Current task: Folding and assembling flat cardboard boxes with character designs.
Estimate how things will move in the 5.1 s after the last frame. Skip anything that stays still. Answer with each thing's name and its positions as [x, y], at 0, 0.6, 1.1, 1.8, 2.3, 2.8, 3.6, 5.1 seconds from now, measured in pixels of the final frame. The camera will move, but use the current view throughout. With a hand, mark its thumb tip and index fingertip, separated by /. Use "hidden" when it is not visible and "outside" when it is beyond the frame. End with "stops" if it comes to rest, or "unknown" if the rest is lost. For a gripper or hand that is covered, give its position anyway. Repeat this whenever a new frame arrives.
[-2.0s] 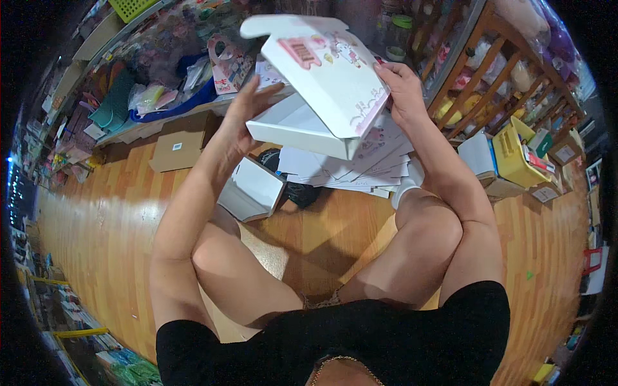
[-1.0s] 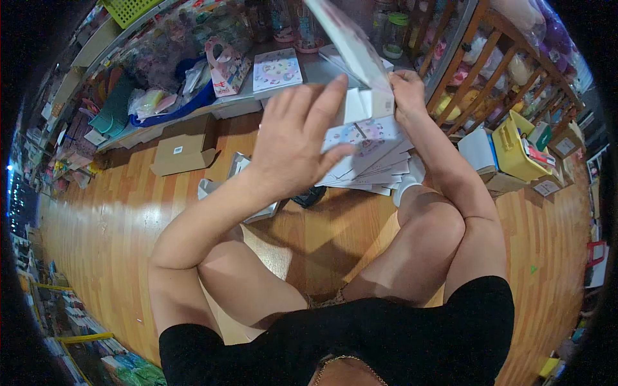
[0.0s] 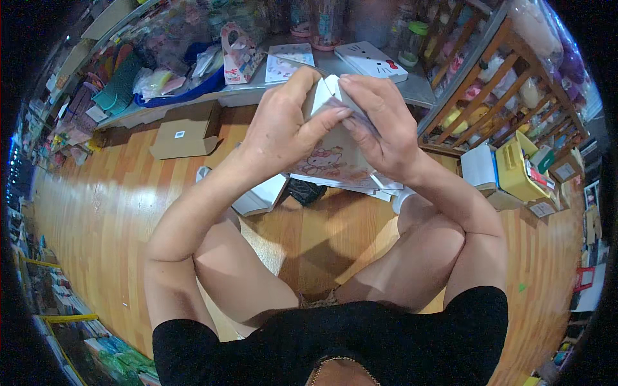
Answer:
white Hello Kitty cardboard box: [333, 130] [329, 125] [324, 114] [341, 168] [350, 167] [336, 158] [320, 142] [305, 126]
left hand: [345, 114]/[321, 92] [343, 125]/[331, 97] [345, 119]/[326, 89] [337, 103]/[347, 100] [345, 119]/[352, 106] [340, 118]/[345, 107] [328, 109]/[336, 95] [303, 64]/[315, 71]
right hand: [344, 119]/[348, 84] [354, 124]/[345, 94] [349, 129]/[350, 95] [359, 126]/[362, 84] [373, 121]/[376, 89] [365, 126]/[379, 95] [354, 124]/[362, 96] [318, 78]/[322, 68]

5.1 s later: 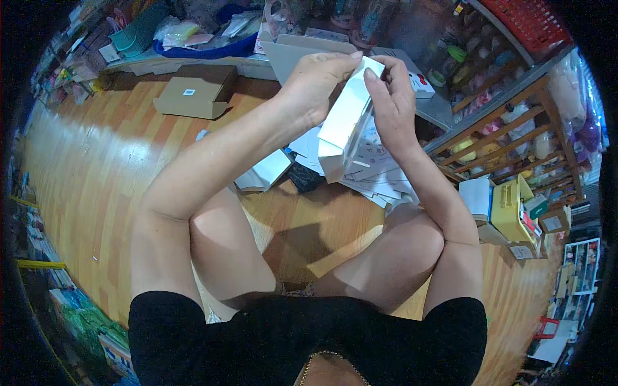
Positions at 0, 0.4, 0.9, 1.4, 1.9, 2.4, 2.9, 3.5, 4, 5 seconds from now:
white Hello Kitty cardboard box: [340, 116] [322, 122] [325, 116] [329, 113] [340, 119] [343, 145] [319, 123] [308, 122] [336, 160] [367, 147]
left hand: [358, 54]/[366, 65] [383, 64]/[397, 76] [421, 161]/[403, 76] [416, 139]/[409, 86] [414, 149]/[418, 93] [388, 106]/[386, 79] [347, 49]/[362, 59] [337, 50]/[355, 54] [381, 128]/[401, 107] [318, 57]/[321, 67]
right hand: [370, 73]/[372, 65] [389, 73]/[374, 73] [383, 82]/[375, 82] [400, 79]/[386, 75] [403, 81]/[392, 76] [389, 75]/[378, 83] [374, 87]/[366, 87] [368, 102]/[367, 93] [375, 97]/[367, 87] [432, 95]/[420, 82]

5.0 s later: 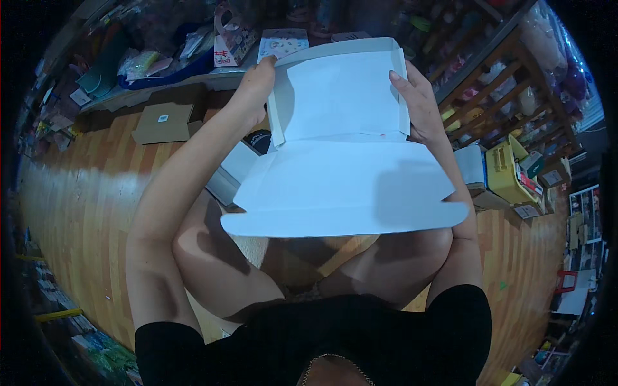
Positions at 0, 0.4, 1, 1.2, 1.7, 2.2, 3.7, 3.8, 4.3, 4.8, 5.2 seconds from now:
white Hello Kitty cardboard box: [340, 140] [353, 158] [370, 262] [307, 223] [325, 234] [347, 254] [370, 244] [370, 244] [365, 248] [363, 247] [339, 172]
left hand: [272, 59]/[278, 68] [262, 54]/[271, 66] [126, 306]/[146, 161] [189, 82]/[216, 84] [226, 190]/[245, 182] [271, 203]/[286, 200] [297, 188]/[311, 189] [298, 188]/[311, 189] [295, 192]/[306, 186] [304, 203]/[302, 193] [254, 170]/[254, 166]
right hand: [396, 72]/[382, 61] [424, 82]/[405, 59] [479, 172]/[487, 117] [407, 137]/[386, 99] [342, 136]/[327, 116] [361, 133]/[345, 147] [389, 143]/[380, 148] [390, 145]/[381, 151] [388, 149]/[384, 153] [385, 148]/[381, 153] [429, 112]/[406, 110]

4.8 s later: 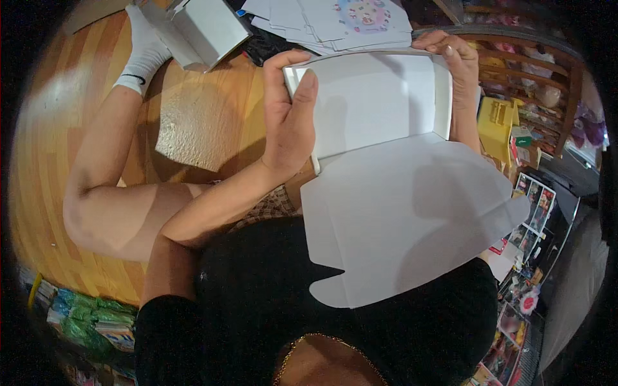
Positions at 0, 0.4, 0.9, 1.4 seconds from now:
white Hello Kitty cardboard box: [386, 159] [363, 48] [396, 37] [385, 57]
left hand: [313, 77]/[309, 61] [236, 15]/[233, 12] [310, 48]/[250, 24] [325, 53]/[318, 24]
right hand: [446, 49]/[431, 50] [481, 40]/[453, 21] [529, 48]/[499, 8] [479, 23]/outside

